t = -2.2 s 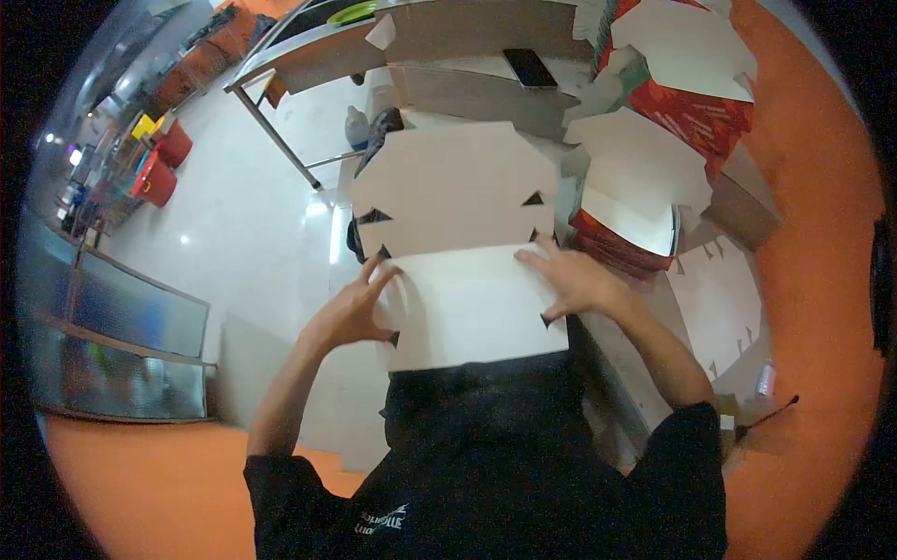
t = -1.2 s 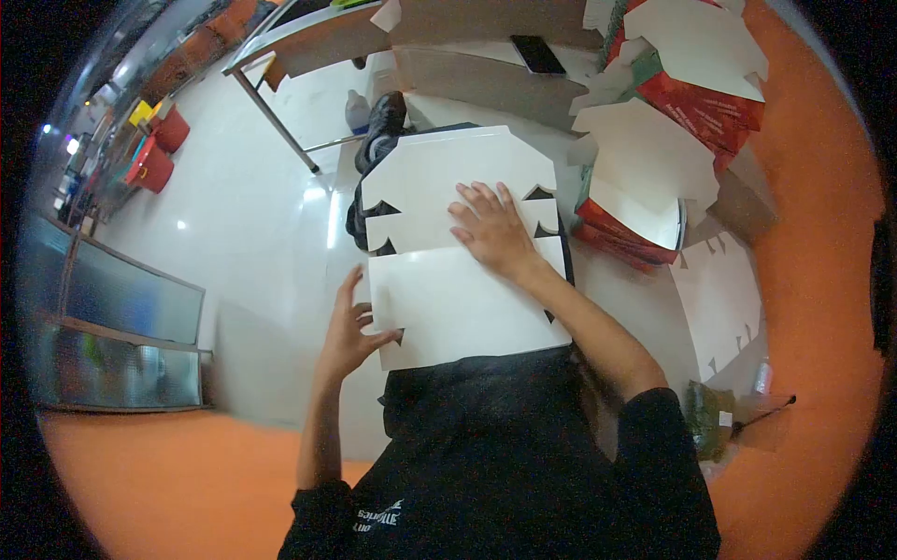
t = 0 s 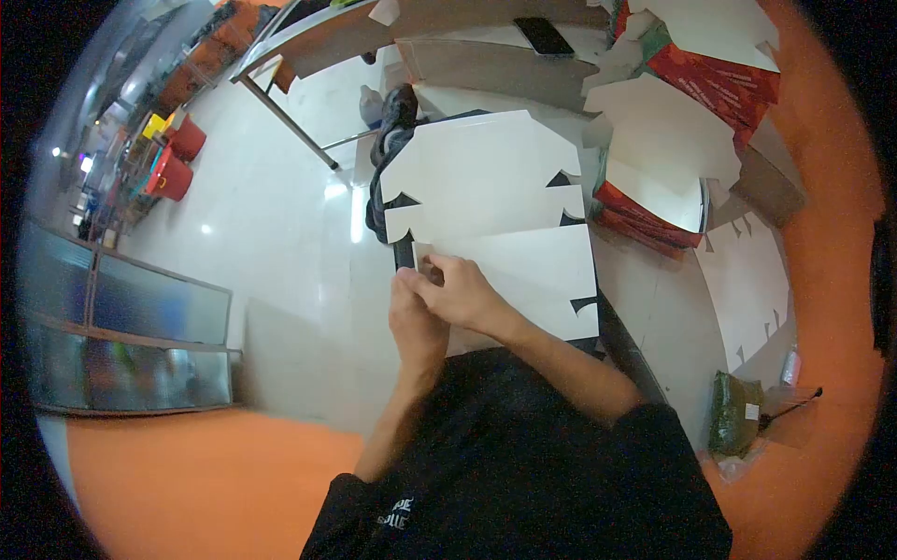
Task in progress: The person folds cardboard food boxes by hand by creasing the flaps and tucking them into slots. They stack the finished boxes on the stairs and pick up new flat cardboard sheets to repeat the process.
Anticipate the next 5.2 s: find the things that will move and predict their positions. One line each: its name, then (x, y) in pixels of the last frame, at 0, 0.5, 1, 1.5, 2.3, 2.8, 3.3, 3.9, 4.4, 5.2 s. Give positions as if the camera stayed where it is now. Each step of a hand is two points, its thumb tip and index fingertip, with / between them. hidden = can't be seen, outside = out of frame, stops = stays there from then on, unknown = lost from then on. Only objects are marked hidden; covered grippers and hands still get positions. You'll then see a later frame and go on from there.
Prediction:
flat die-cut cardboard box sheet: (491, 231) (482, 232) (475, 227) (469, 228) (444, 221) (451, 196) (442, 187) (439, 164) (438, 172) (449, 203)
left hand: (435, 286)/(425, 273) (436, 290)/(428, 270) (430, 283)/(435, 273) (430, 283)/(436, 271) (429, 286)/(428, 293) (434, 271)/(432, 273) (427, 267)/(427, 269) (409, 247)/(390, 230) (380, 252)/(388, 244) (390, 252)/(386, 250)
right hand: (410, 275)/(425, 273) (447, 265)/(439, 257) (435, 267)/(443, 243) (433, 268)/(428, 263) (428, 279)/(452, 268) (432, 213)/(443, 206) (428, 222)/(435, 211) (375, 223)/(395, 220) (379, 237)/(389, 226) (550, 241)/(570, 222)

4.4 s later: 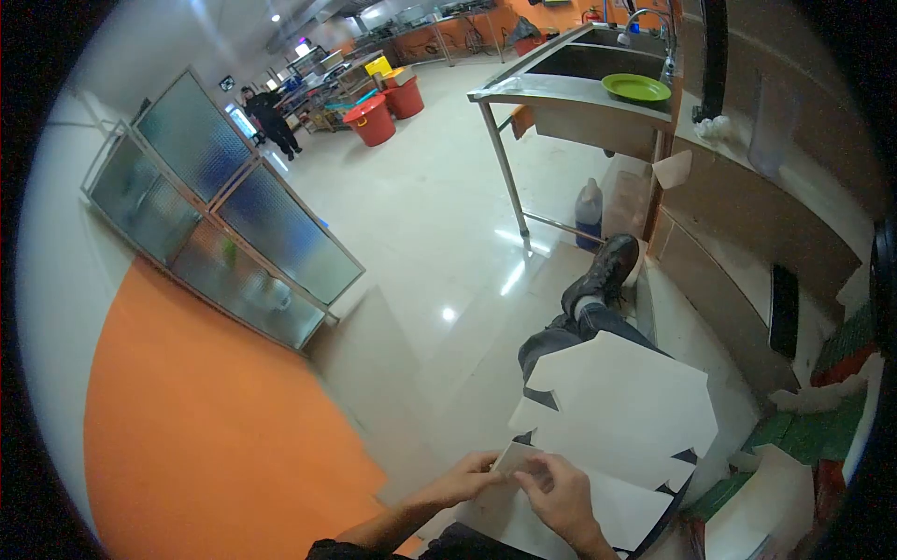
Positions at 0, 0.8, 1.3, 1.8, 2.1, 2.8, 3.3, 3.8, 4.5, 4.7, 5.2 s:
flat die-cut cardboard box sheet: (607, 445) (594, 455) (588, 458) (527, 472) (482, 453) (488, 463) (498, 464) (517, 469) (485, 480) (480, 480) (469, 477)
left hand: (511, 478)/(523, 462) (518, 473)/(518, 456) (490, 479)/(489, 455) (436, 489)/(426, 459) (423, 482)/(417, 460) (435, 471)/(436, 450) (441, 467)/(442, 447) (459, 460)/(457, 441) (413, 475)/(408, 456) stops
right hand: (519, 476)/(533, 463) (631, 530)/(658, 520) (635, 542)/(675, 515) (595, 554)/(635, 534) (554, 510)/(577, 492) (546, 544)/(550, 496) (548, 550)/(551, 498) (544, 554)/(560, 507) outside/(510, 529) (515, 559)/(505, 529) outside/(514, 526)

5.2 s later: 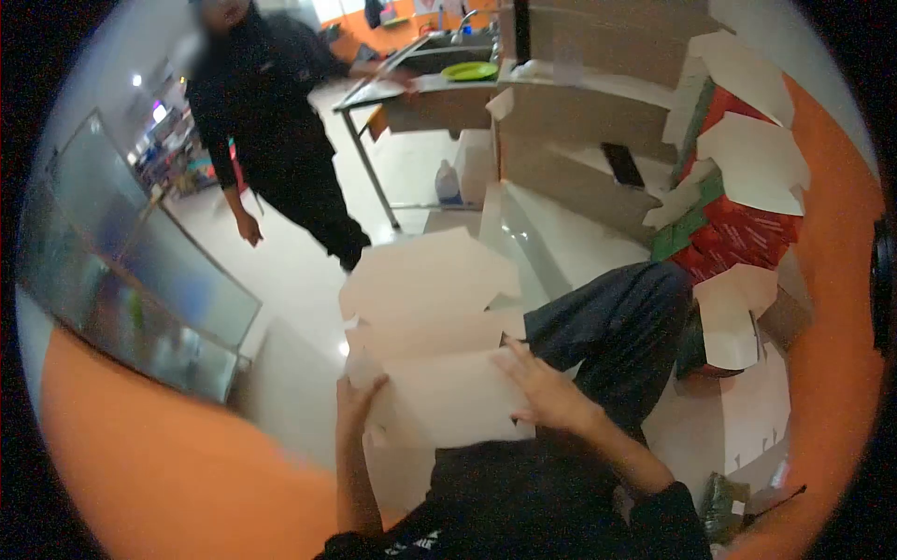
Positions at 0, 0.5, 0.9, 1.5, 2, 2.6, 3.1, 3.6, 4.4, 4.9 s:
flat die-cut cardboard box sheet: (435, 346) (472, 327) (487, 324) (449, 327) (432, 332) (442, 333) (439, 331) (446, 331) (455, 329) (457, 330)
left hand: (385, 375)/(375, 367) (424, 367)/(409, 358) (443, 359)/(423, 343) (412, 376)/(396, 368) (415, 382)/(405, 372) (403, 377)/(391, 367) (396, 377)/(386, 369) (404, 373)/(396, 368) (409, 367)/(402, 360) (409, 370)/(407, 364)
right hand: (516, 415)/(497, 357) (536, 359)/(551, 333) (549, 358)/(554, 339) (519, 346)/(529, 322) (499, 347)/(507, 332) (501, 355)/(499, 346) (480, 361)/(494, 349) (513, 356)/(520, 339) (523, 350)/(519, 342) (526, 346)/(524, 337)

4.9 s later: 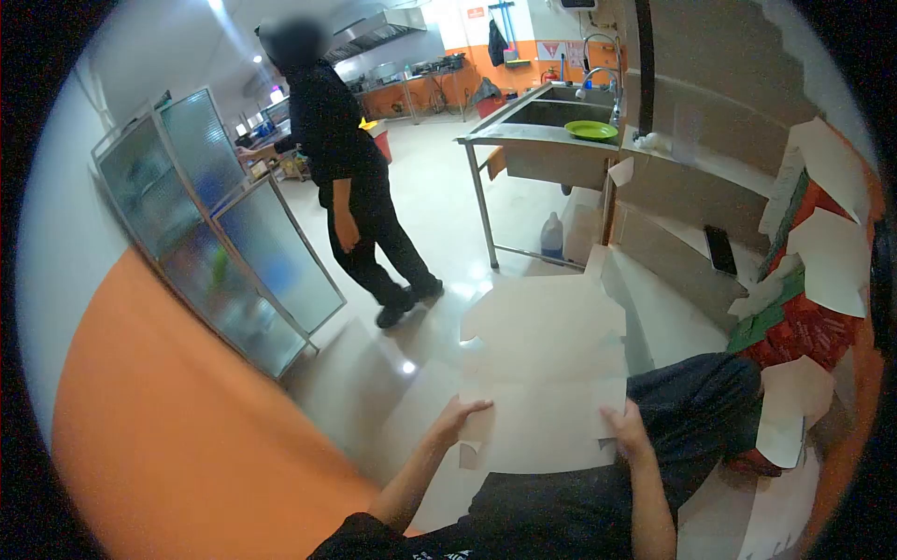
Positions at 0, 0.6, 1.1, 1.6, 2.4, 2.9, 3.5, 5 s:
flat die-cut cardboard box sheet: (544, 378) (542, 376) (545, 377) (546, 376) (564, 379) (574, 381) (575, 381) (581, 373)
left hand: (490, 403)/(488, 398) (492, 403)/(487, 397) (492, 404)/(486, 396) (499, 405)/(490, 397) (514, 398)/(508, 391) (525, 395)/(513, 379) (527, 398)/(522, 392) (530, 383)/(513, 365)
right hand: (601, 407)/(601, 399) (601, 405)/(604, 398) (601, 406)/(603, 400) (604, 407)/(607, 399) (621, 406)/(625, 400) (621, 413)/(625, 399) (621, 415)/(624, 405) (623, 407)/(624, 405)

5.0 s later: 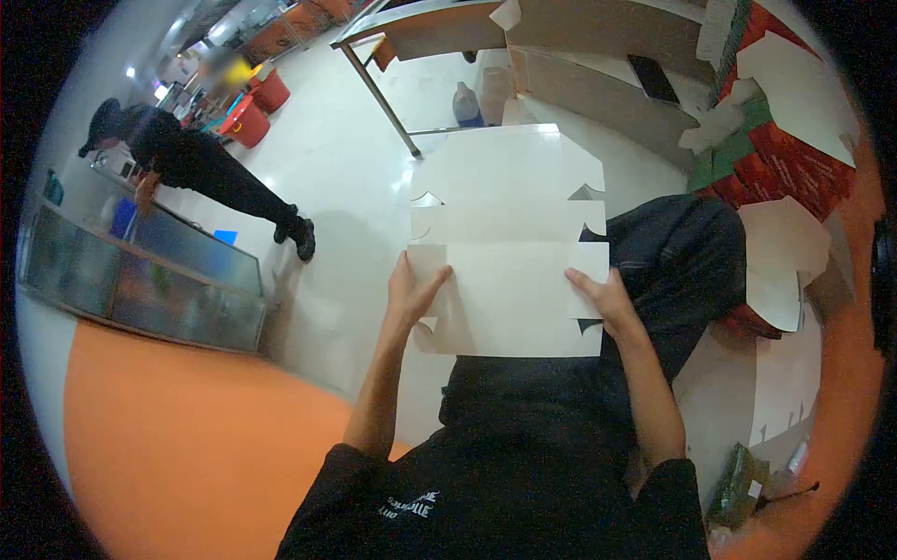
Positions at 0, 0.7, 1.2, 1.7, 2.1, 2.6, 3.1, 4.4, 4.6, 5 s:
flat die-cut cardboard box sheet: (507, 242) (505, 246) (497, 242) (511, 236) (509, 242) (507, 235) (507, 240) (479, 277) (480, 270) (529, 265)
left hand: (450, 270)/(427, 255) (429, 332)/(418, 313) (427, 329)/(416, 319) (442, 302)/(434, 307) (429, 328)/(431, 322) (447, 315)/(435, 317) (439, 330)/(423, 316) (428, 315)/(419, 306) (433, 302)/(424, 293) (486, 308)/(475, 296)
right hand: (569, 274)/(573, 270) (572, 270)/(576, 267) (562, 270)/(567, 267) (554, 279)/(560, 274) (561, 277)/(564, 274) (556, 278)/(562, 272) (558, 285)/(567, 284) (540, 309)/(558, 300) (539, 305)/(564, 296) (595, 295)/(607, 289)

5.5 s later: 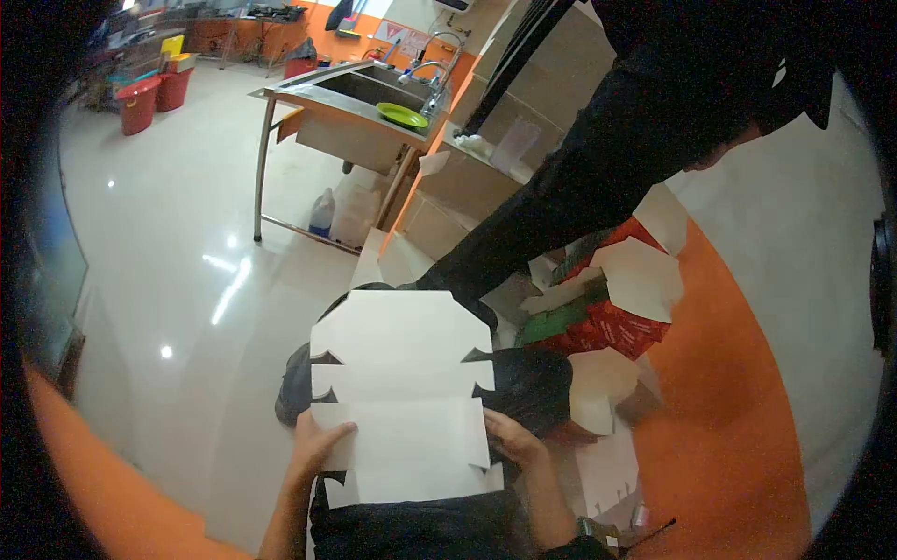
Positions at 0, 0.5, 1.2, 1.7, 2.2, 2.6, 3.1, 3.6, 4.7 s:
flat die-cut cardboard box sheet: (404, 396) (400, 402) (403, 404) (407, 406) (402, 402) (388, 383) stops
left hand: (353, 426)/(342, 413) (348, 430)/(338, 418) (354, 427)/(342, 414) (352, 426)/(335, 414) (353, 427)/(334, 412) (344, 409)/(327, 398) (338, 412)/(314, 399) stops
right hand: (475, 419)/(461, 414) (429, 435)/(430, 429) (468, 420)/(464, 419) (480, 430)/(469, 417) (460, 383)/(471, 372) (437, 343)/(447, 329) (430, 334)/(432, 330) (408, 355)/(425, 358) (420, 354)/(433, 358)

